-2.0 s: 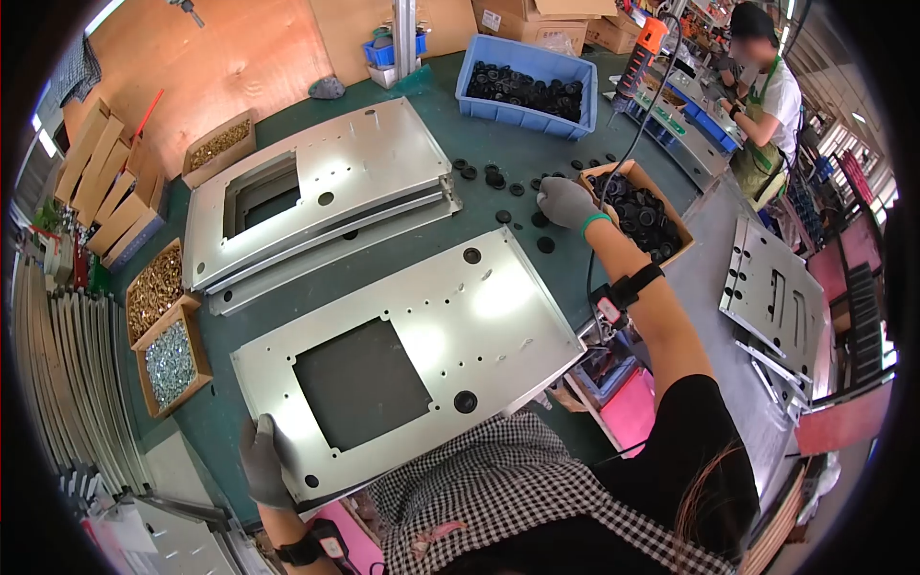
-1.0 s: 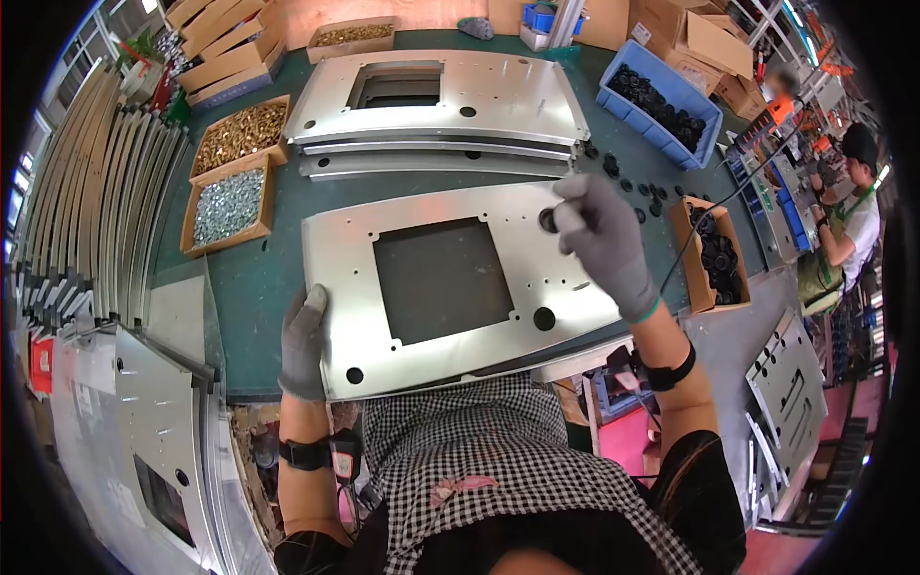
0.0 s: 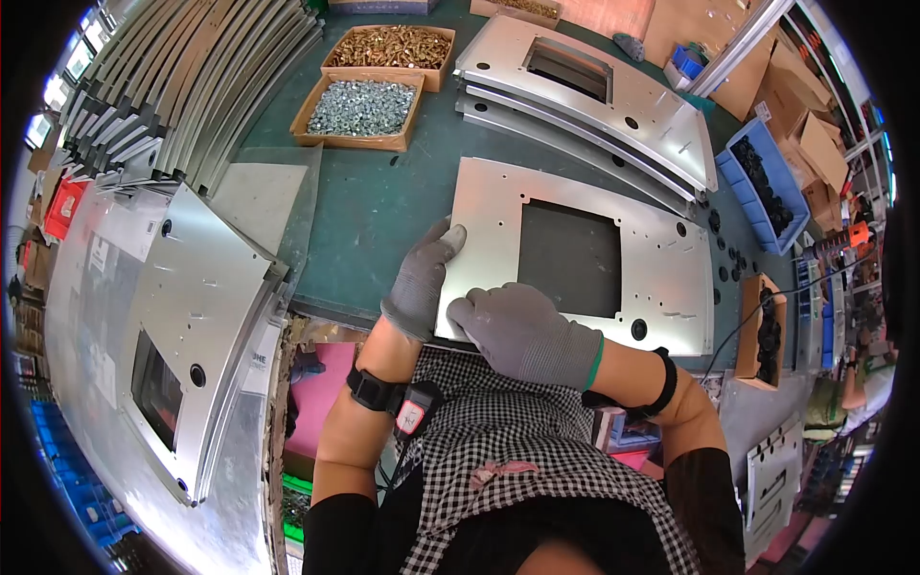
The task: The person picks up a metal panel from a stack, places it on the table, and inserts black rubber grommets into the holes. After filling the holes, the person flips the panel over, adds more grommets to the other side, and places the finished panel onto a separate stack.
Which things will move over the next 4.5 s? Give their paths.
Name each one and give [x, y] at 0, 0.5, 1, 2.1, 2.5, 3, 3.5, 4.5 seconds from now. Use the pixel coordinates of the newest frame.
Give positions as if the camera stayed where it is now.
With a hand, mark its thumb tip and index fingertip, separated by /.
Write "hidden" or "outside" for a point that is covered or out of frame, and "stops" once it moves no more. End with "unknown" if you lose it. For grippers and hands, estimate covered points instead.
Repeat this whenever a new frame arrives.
silver metal panel with square cutout: [592, 262] [593, 257] [589, 259] [584, 271] [570, 266] [147, 350] [182, 283] [182, 283]
silver metal panel with square cutout: [597, 89] [597, 89] [597, 89] [597, 89] [597, 89] [597, 89] [597, 89] [626, 77]
black rubber grommet: [460, 319] [469, 321] [469, 321] [473, 337] [458, 375] [172, 513] hidden hidden
left hand: [460, 227]/[482, 218] [466, 226]/[477, 217] [483, 285]/[485, 302] [497, 328]/[477, 325] [442, 271]/[459, 273] [118, 492]/[120, 463] [131, 437]/[119, 441] [453, 186]/[428, 158]
right hand: [472, 332]/[467, 317] [520, 312]/[529, 285] [519, 327]/[547, 322] [510, 353]/[546, 330] [528, 379]/[556, 328] [613, 293]/[627, 264] [636, 240]/[644, 224] [617, 103]/[643, 92]

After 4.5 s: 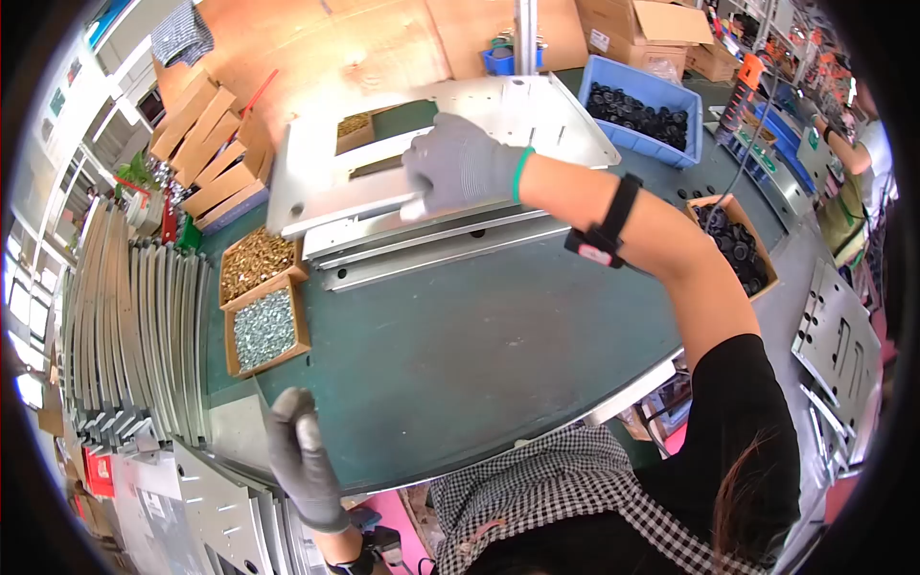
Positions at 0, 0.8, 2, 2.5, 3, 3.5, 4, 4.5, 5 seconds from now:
silver metal panel with square cutout: [438, 144] [507, 367] [491, 365] [495, 365] [508, 363] [506, 365] [506, 365] [510, 362] [515, 357]
black rubber grommet: hidden [652, 238] [546, 398] [556, 396] [566, 394] stops
black rubber grommet: hidden hidden hidden hidden [618, 202] [571, 260] [566, 260] [570, 261] [585, 262]
left hand: [305, 418]/[293, 391] [353, 397]/[368, 385] [356, 407]/[363, 385] [358, 410]/[363, 385] [363, 408]/[364, 378] [362, 407]/[365, 380] [365, 403]/[364, 376] [365, 411]/[366, 381] [372, 407]/[376, 378]
right hand: [410, 216]/[432, 176] [649, 261]/[654, 250] [556, 411]/[549, 395] [561, 394]/[550, 373] [617, 228]/[617, 223] [573, 261]/[566, 255] [572, 266]/[562, 258] [566, 260]/[566, 243] [641, 224]/[642, 225]

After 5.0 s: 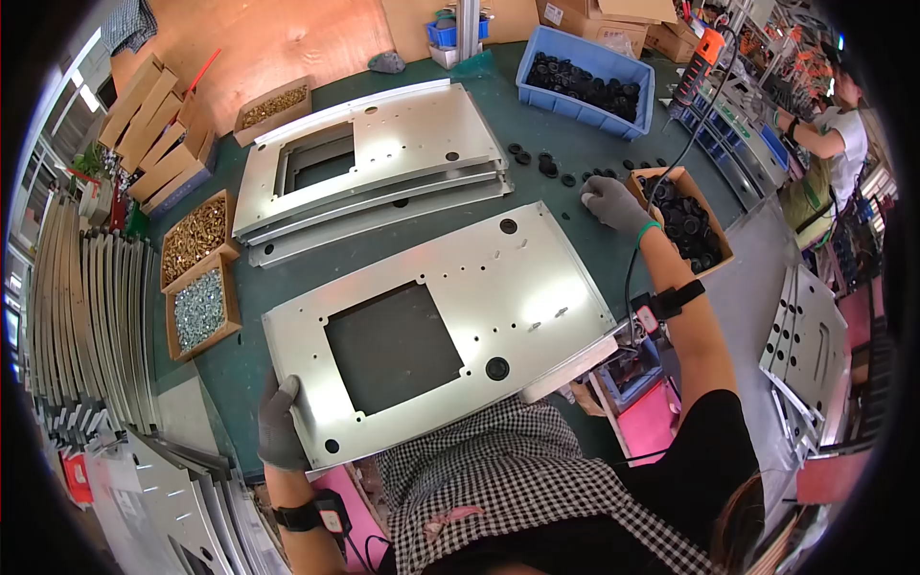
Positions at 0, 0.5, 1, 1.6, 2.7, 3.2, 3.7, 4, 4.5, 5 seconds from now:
silver metal panel with square cutout: [438, 331] [442, 329] [458, 306] [461, 293] [457, 290] [459, 291] [459, 288] [433, 303] [152, 574] [163, 494]
black rubber grommet: [497, 369] [497, 369] [497, 369] [497, 369] [497, 369] [497, 369] [336, 473] [267, 506] [198, 530] [220, 552]
black rubber grommet: [507, 226] [507, 226] [507, 226] [507, 226] [507, 226] [507, 226] [507, 226] [494, 244] [81, 491] hidden
black rubber grommet: hidden [566, 168] [333, 429] [339, 430] [340, 431] [340, 431] [345, 430] [334, 478] outside hidden
left hand: [292, 383]/[299, 354] [297, 382]/[303, 354] [296, 380]/[311, 346] [299, 379]/[306, 343] [296, 383]/[303, 342] [299, 379]/[304, 342] [301, 376]/[305, 344] [274, 418]/[285, 396] unknown
right hand: [579, 193]/[580, 194] [565, 165]/[569, 167] [346, 436]/[330, 420] [342, 427]/[335, 416] [344, 431]/[334, 421] [351, 436]/[345, 426] [346, 429]/[348, 403] [381, 435]/[375, 416] [328, 375]/[319, 365] [367, 207]/[358, 184]

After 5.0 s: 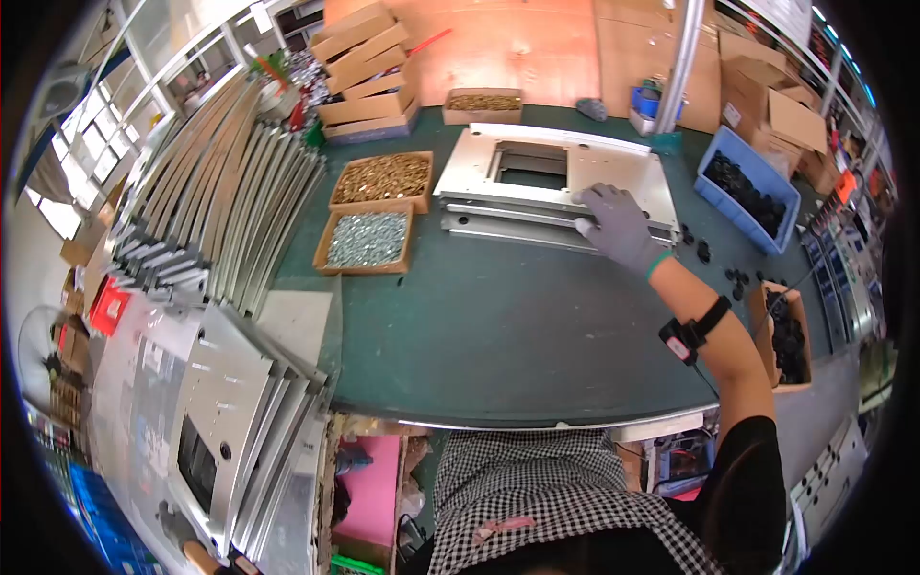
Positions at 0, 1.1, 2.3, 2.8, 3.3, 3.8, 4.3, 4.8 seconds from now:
silver metal panel with square cutout: [561, 170] [588, 307] [570, 344] [567, 348] [565, 351] [563, 350] [566, 359] [566, 360]
black rubber grommet: hidden hidden [647, 367] [619, 384] stops
black rubber grommet: hidden hidden hidden hidden hidden [709, 245] [670, 275] [665, 278]
left hand: [172, 503]/[162, 498] [386, 276]/[395, 259] [462, 315]/[476, 316] [453, 319]/[466, 319] [464, 317]/[476, 315] [459, 318]/[466, 316] [461, 317]/[467, 315] [466, 311]/[469, 311]
right hand: [580, 224]/[579, 203] [660, 228]/[646, 213] [644, 385]/[637, 366] [624, 401]/[618, 387] [628, 380]/[627, 366] [698, 252]/[705, 252] [664, 279]/[661, 277] [665, 292]/[660, 284]

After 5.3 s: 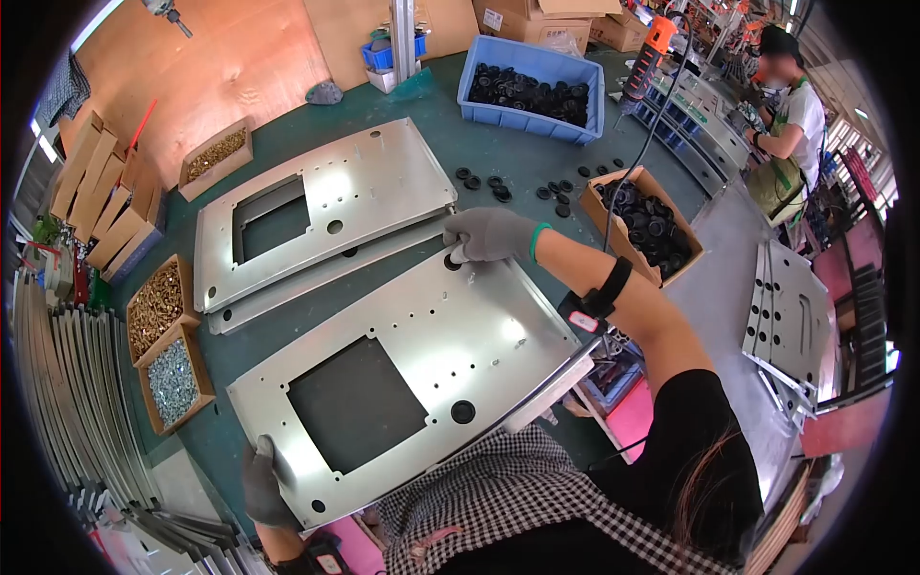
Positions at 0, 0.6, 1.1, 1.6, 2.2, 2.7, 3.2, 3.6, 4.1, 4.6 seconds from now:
silver metal panel with square cutout: [407, 381] [405, 371] [413, 330] [418, 319] [379, 343] hidden outside stops
silver metal panel with square cutout: [322, 201] [322, 201] [322, 201] [322, 201] [322, 201] [322, 201] [315, 197] [322, 185] [380, 361] [401, 382]
black rubber grommet: [463, 413] [463, 413] [463, 413] hidden hidden outside outside outside hidden hidden
black rubber grommet: [451, 262] [450, 265] [450, 265] [450, 265] [400, 295] hidden hidden hidden hidden hidden
black rubber grommet: hidden [501, 174] [306, 494] [312, 488] [308, 539] hidden hidden hidden hidden hidden
left hand: [267, 439]/[277, 425] [258, 444]/[274, 423] [255, 447]/[280, 424] [257, 444]/[276, 421] [242, 499]/[252, 479] unknown
right hand: [457, 259]/[455, 247] [505, 172]/[500, 169] [315, 499]/[301, 485] [319, 489]/[312, 479] [369, 510]/[326, 464] [297, 467]/[265, 435] [306, 296]/[296, 275] [279, 261]/[293, 232] [418, 480]/[390, 442] [631, 199]/[631, 195]

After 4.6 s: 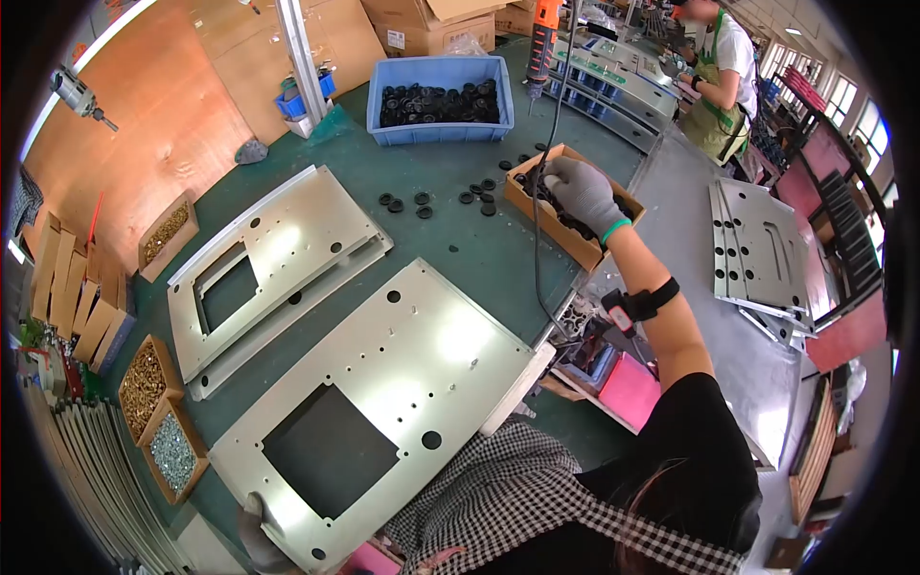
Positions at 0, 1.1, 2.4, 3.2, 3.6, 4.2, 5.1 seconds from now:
black rubber grommet: [545, 178] [425, 442] [429, 439] stops
black rubber grommet: hidden hidden hidden hidden hidden [407, 263] [412, 291]
left hand: [257, 499]/[269, 469] [254, 483]/[257, 460] stops
right hand: [549, 180]/[549, 176] [440, 451]/[418, 436] [443, 442]/[426, 430] [438, 425]/[424, 418] [428, 414]/[418, 408] [408, 267]/[403, 260] [419, 285]/[414, 270]

